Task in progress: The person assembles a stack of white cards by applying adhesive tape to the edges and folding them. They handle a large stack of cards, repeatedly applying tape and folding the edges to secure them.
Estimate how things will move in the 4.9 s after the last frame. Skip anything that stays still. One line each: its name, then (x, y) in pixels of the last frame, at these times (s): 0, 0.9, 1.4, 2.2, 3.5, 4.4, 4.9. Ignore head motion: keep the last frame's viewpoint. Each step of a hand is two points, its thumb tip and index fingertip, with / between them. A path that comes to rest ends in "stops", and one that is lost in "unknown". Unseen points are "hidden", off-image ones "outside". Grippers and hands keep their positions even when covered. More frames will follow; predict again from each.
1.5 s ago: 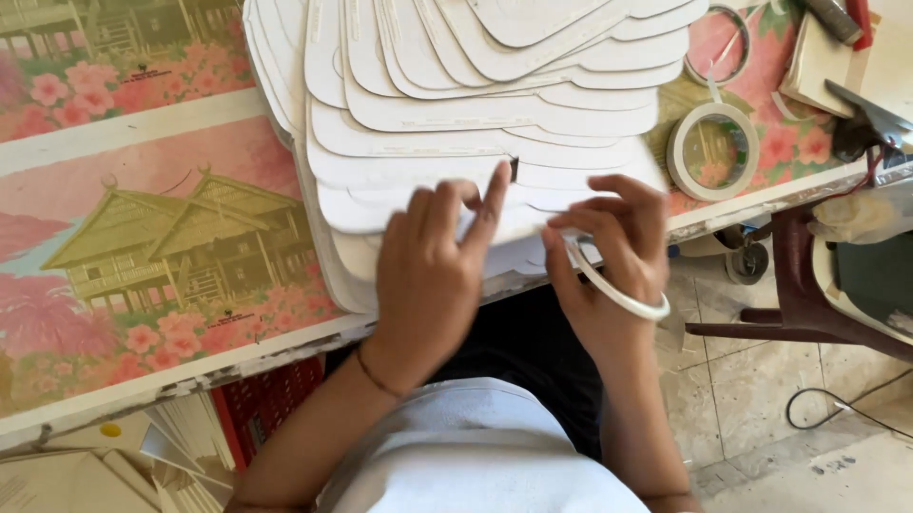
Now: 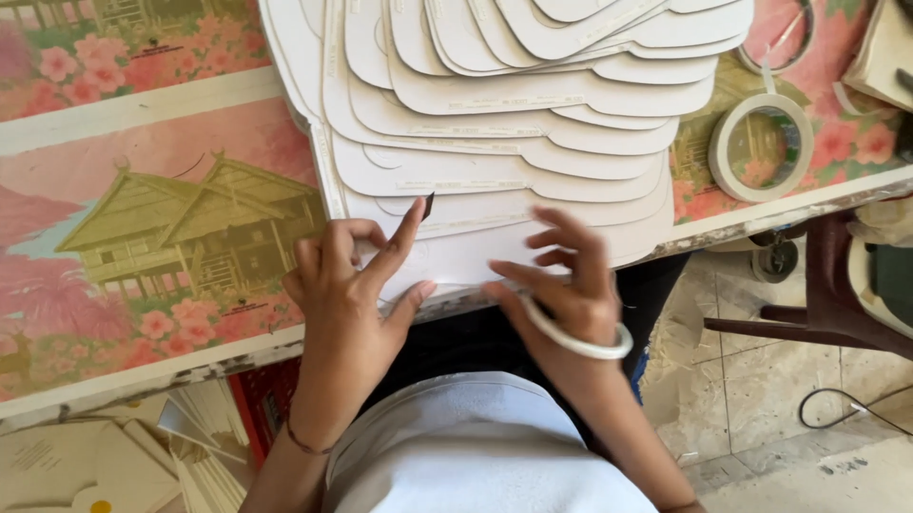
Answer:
thin white tape roll: (573, 325) (639, 287) (620, 300) (540, 333) (631, 284) (513, 327) (623, 292)
small dark cutter blade: (428, 205) (515, 140) (540, 216) (430, 209) (505, 217) (408, 218) (411, 217)
left hand: (430, 283)/(421, 210) (442, 200)/(507, 144) (516, 248)/(539, 210) (438, 284)/(426, 210) (466, 251)/(501, 213) (405, 283)/(403, 219) (410, 287)/(405, 222)
right hand: (492, 280)/(500, 259) (566, 230)/(570, 223) (558, 226)/(558, 230) (461, 291)/(456, 283) (557, 220)/(562, 210) (429, 296)/(429, 294) (537, 254)/(548, 257)

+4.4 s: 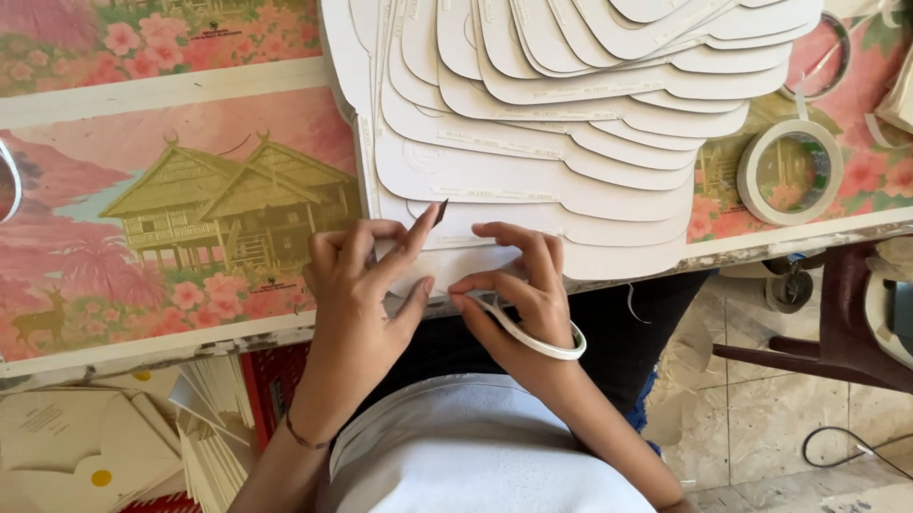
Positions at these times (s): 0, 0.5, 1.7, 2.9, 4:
thin white tape roll: (536, 326) (646, 301) (632, 299) hidden (611, 356)
small dark cutter blade: (441, 212) (443, 212) (538, 214) hidden (544, 225)
left hand: (431, 275)/(438, 212) (434, 280)/(438, 216) (490, 267)/(532, 211) (542, 271)/(543, 259) (541, 278)/(529, 256)
right hand: (456, 289)/(456, 287) (563, 258)/(574, 262) (563, 239)/(564, 239) (545, 266)/(544, 275) (577, 296)/(582, 290)

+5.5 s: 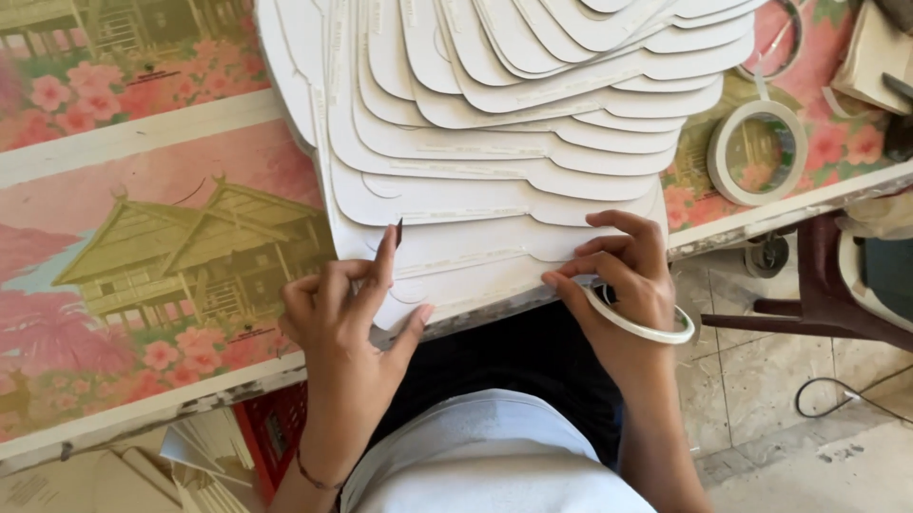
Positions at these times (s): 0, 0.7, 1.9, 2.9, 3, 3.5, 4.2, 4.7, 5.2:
thin white tape roll: (639, 312) (631, 296) (520, 330) (649, 322) (675, 322) (620, 302) (539, 344) (611, 319) (630, 306)
small dark cutter blade: (399, 232) (490, 158) (381, 220) (550, 227) (524, 199) (501, 244) (396, 226) (396, 228) (496, 197)
left hand: (429, 303)/(394, 239) (426, 208)/(484, 163) (401, 290)/(373, 225) (525, 289)/(532, 213) (474, 256)/(518, 194) (459, 292)/(497, 244) (406, 297)/(390, 232) (425, 309)/(393, 235) (502, 291)/(491, 198)
right hand: (550, 271)/(565, 272) (559, 247)/(557, 239) (432, 301)/(438, 301) (558, 264)/(573, 263) (566, 255)/(589, 257) (547, 243)/(547, 240) (455, 316)/(459, 315) (512, 295)/(523, 278) (540, 270)/(558, 274)

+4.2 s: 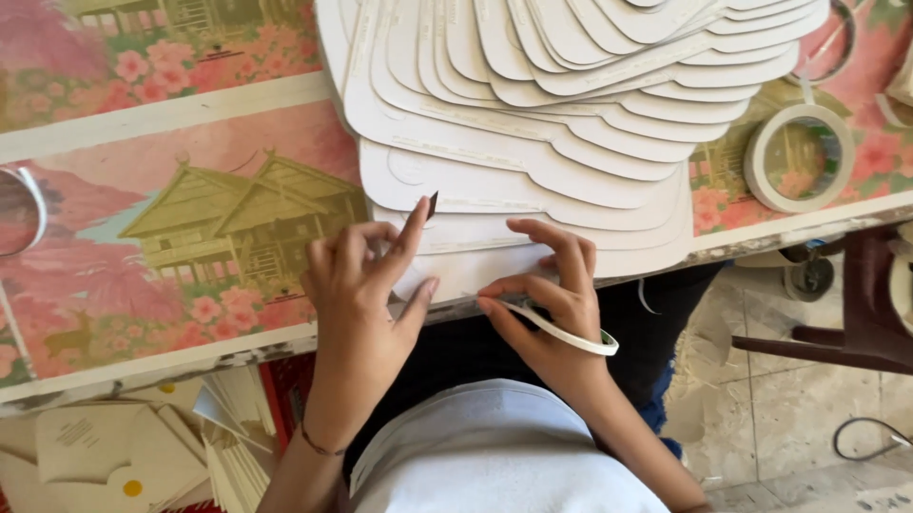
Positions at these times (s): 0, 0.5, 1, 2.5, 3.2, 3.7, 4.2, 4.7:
thin white tape roll: (561, 328) (635, 309) (656, 299) (619, 344) (542, 338) (659, 304) (641, 310) (639, 285)
small dark cutter blade: (432, 204) (431, 208) (529, 184) (561, 234) (421, 217) (435, 216) (534, 183) (522, 181)
left hand: (435, 275)/(426, 207) (453, 288)/(428, 213) (528, 278)/(525, 183) (532, 269)/(554, 246) (442, 288)/(413, 220) (444, 292)/(430, 221) (547, 287)/(528, 190) (467, 222)/(514, 179)
right hand: (481, 294)/(485, 294) (538, 279)/(550, 263) (568, 259)/(586, 263) (571, 276)/(578, 274) (463, 291)/(463, 289) (570, 266)/(582, 268) (570, 259)/(583, 265) (575, 230)/(579, 222)

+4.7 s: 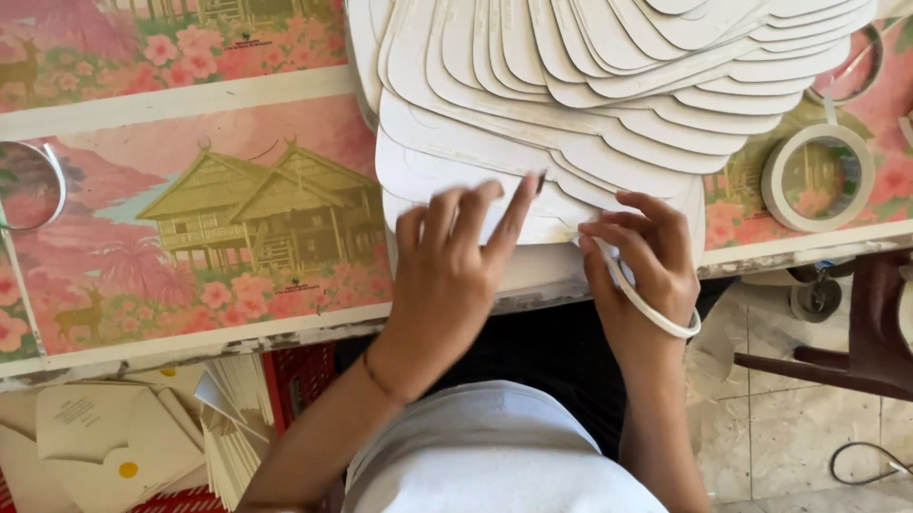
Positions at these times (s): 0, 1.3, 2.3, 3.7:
thin white tape roll: (652, 294) (550, 332) (702, 322) (650, 337)
small dark cutter blade: (541, 182) (439, 200) (571, 189) (571, 225)
fanned stack of white cards: (571, 93) (560, 113) (605, 32) (570, 38)
left hand: (482, 220)/(533, 180) (460, 278)/(429, 203) (494, 236)/(566, 183) (547, 261)/(569, 229)
right hand: (590, 235)/(594, 227) (473, 293)/(471, 285) (614, 253)/(626, 250) (594, 275)/(601, 264)

